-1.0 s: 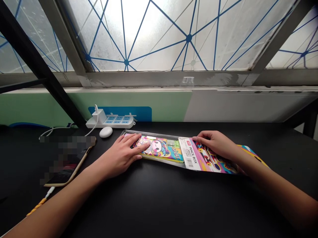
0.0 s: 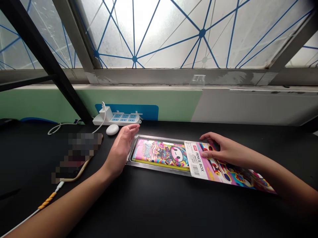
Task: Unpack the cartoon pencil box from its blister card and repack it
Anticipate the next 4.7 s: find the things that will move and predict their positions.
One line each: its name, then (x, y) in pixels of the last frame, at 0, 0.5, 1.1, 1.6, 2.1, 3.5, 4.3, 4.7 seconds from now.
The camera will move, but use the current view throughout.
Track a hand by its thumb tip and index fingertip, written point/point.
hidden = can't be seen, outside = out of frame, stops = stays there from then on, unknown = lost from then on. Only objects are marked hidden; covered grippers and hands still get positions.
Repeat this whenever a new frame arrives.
colorful cartoon pencil box: (163, 154) (155, 152) hidden hidden hidden (163, 146) (167, 146) (167, 143)
printed cardboard backing card: (227, 165) (206, 161) (169, 151) (175, 152) (171, 152) (165, 157) (172, 151) (172, 146)
clear plastic blister tray: (165, 157) (154, 155) hidden hidden hidden (165, 145) (170, 147) (170, 144)
left hand: (127, 127)/(138, 126) (125, 127)/(135, 127) (118, 123)/(129, 124) (119, 124)/(131, 124) (137, 136)/(134, 129) (143, 138)/(140, 135) (147, 156)/(154, 137) (147, 147)/(143, 122)
right hand: (201, 153)/(200, 142) (173, 149)/(173, 136) (140, 143)/(146, 131) (209, 129)/(198, 131) (195, 138)/(197, 132) (196, 158)/(195, 155) (191, 151)/(193, 132) (195, 148)/(200, 128)

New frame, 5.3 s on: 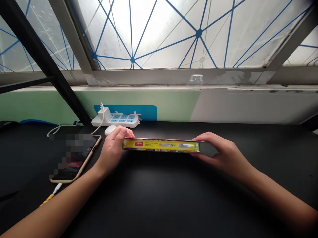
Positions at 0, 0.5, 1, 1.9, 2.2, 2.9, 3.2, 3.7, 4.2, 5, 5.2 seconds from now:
colorful cartoon pencil box: (161, 145) (159, 152) (159, 157) hidden hidden hidden hidden hidden hidden hidden hidden
printed cardboard backing card: (165, 140) (163, 144) (162, 146) (170, 145) (176, 145) (183, 146) (181, 147) (176, 146) stops
clear plastic blister tray: (163, 145) (161, 152) (161, 156) hidden hidden hidden hidden hidden hidden hidden hidden
left hand: (125, 127)/(131, 138) (118, 126)/(121, 137) (126, 131)/(125, 133) (135, 142)/(129, 150) (136, 138)/(132, 147) (136, 136)/(132, 146) (142, 140)/(137, 149) (138, 136)/(133, 145) (138, 136)/(133, 145) (139, 141)/(137, 145) (137, 143)/(136, 145)
right hand: (195, 152)/(195, 143) (196, 158)/(187, 148) (196, 158)/(184, 148) (181, 163)/(174, 143) (151, 168)/(145, 143) (151, 171)/(143, 144) (149, 170)/(142, 144) (143, 172)/(139, 143) (160, 173)/(150, 144) (164, 167)/(161, 145) (147, 165)/(149, 145)

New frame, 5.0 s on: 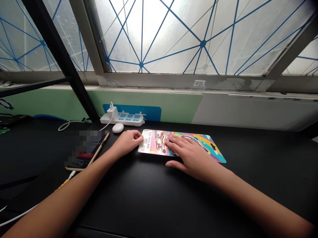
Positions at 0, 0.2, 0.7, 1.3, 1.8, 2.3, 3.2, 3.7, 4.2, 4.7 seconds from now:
colorful cartoon pencil box: hidden hidden hidden hidden (148, 139) (158, 142) (158, 141) (161, 141) stops
printed cardboard backing card: (180, 145) (179, 145) (179, 144) (186, 143) (197, 147) (220, 150) (231, 147) (203, 197) (174, 170) (169, 166)
clear plastic blister tray: hidden hidden hidden hidden (145, 139) (160, 143) (161, 142) (163, 142) stops
left hand: (144, 138)/(142, 142) (143, 139)/(141, 142) (143, 141)/(142, 131) (149, 137)/(146, 131) (141, 137)/(136, 132) (132, 138)/(129, 135) (156, 149)/(158, 135) (154, 144)/(161, 141) (158, 155)/(163, 144) (159, 150)/(163, 142)
right hand: (166, 162)/(164, 143) (151, 159)/(153, 142) (142, 159)/(144, 138) (152, 159)/(151, 137) (169, 160)/(160, 141) (194, 153)/(180, 143) (215, 147)/(193, 138) (164, 202)/(152, 177) (139, 190)/(139, 167) (136, 181)/(138, 176)

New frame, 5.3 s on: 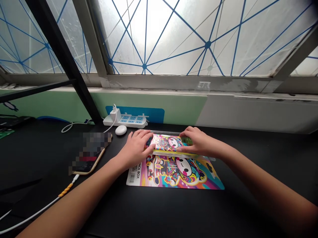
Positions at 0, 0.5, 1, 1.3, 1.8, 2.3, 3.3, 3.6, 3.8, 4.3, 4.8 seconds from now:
colorful cartoon pencil box: (168, 143) (165, 143) (178, 162) (183, 193) (186, 186) (189, 189) (187, 180) (184, 178) (180, 176) (180, 174) (186, 183)
left hand: (154, 144)/(155, 135) (148, 140)/(147, 127) (150, 164)/(156, 159) (145, 189)/(156, 192) (148, 194)/(150, 154) (151, 199)/(145, 150) (152, 181)/(148, 168) (154, 197)/(148, 157) (153, 198)/(148, 152) (151, 195)/(148, 148) (143, 181)/(152, 161)
right hand: (177, 150)/(179, 139) (177, 149)/(181, 136) (208, 162)/(199, 152) (217, 204)/(205, 190) (216, 198)/(207, 171) (228, 173)/(215, 171) (217, 174)/(220, 180) (216, 176)/(212, 168) (190, 172)/(186, 164) (181, 160)/(174, 159) (200, 227)/(191, 218)

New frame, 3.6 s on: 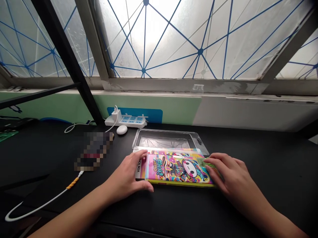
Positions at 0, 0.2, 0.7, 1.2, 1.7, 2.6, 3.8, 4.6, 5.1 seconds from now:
colorful cartoon pencil box: (180, 169) (177, 168) (176, 167) (180, 171) (182, 174) (180, 147) (165, 135) stops
printed cardboard backing card: (175, 160) (175, 160) (175, 160) (175, 160) (175, 160) (175, 160) (176, 157) (179, 168) (190, 177)
left hand: (153, 188)/(148, 152) (152, 189)/(148, 148) (151, 186)/(148, 145) (144, 172)/(151, 157) (148, 177)/(150, 154) (153, 158)/(145, 130) (148, 144)/(151, 131) (147, 144)/(149, 131) (155, 146)/(152, 130)
right hand: (208, 168)/(205, 162) (186, 165)/(182, 159) (178, 155)/(172, 155) (191, 205)/(184, 198) (222, 213)/(206, 163) (205, 162)/(204, 137) (172, 197)/(162, 164) (178, 162)/(180, 159) (185, 153)/(194, 158)

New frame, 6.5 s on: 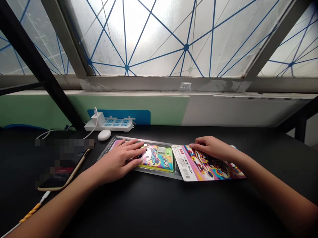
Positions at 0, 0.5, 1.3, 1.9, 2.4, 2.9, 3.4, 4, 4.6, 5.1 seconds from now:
colorful cartoon pencil box: (145, 157) (145, 155) (145, 161) (146, 161) (148, 160) (149, 162) (137, 161) hidden hidden hidden
printed cardboard backing card: (213, 163) (217, 160) (215, 167) (213, 169) (213, 170) (213, 173) (187, 169) (152, 161) (156, 161) (158, 161)
clear plastic blister tray: (148, 159) (148, 158) (147, 163) (148, 162) (151, 163) (150, 164) (135, 163) (106, 162) (109, 160) hidden
left hand: (141, 161)/(148, 150) (143, 163)/(148, 150) (148, 180)/(154, 157) (150, 179)/(157, 159) (139, 150)/(142, 142) (117, 131)/(133, 134) (111, 130)/(131, 136) (107, 128)/(129, 134) (102, 127)/(126, 131) (110, 129)/(123, 131)
right hand: (188, 146)/(199, 152) (183, 144)/(192, 150) (179, 144)/(190, 153) (180, 151)/(188, 156) (181, 151)/(189, 155) (184, 153)/(190, 152) (160, 150)/(165, 147) (127, 148)/(136, 141) (190, 132)/(188, 133) (187, 135)/(185, 137)

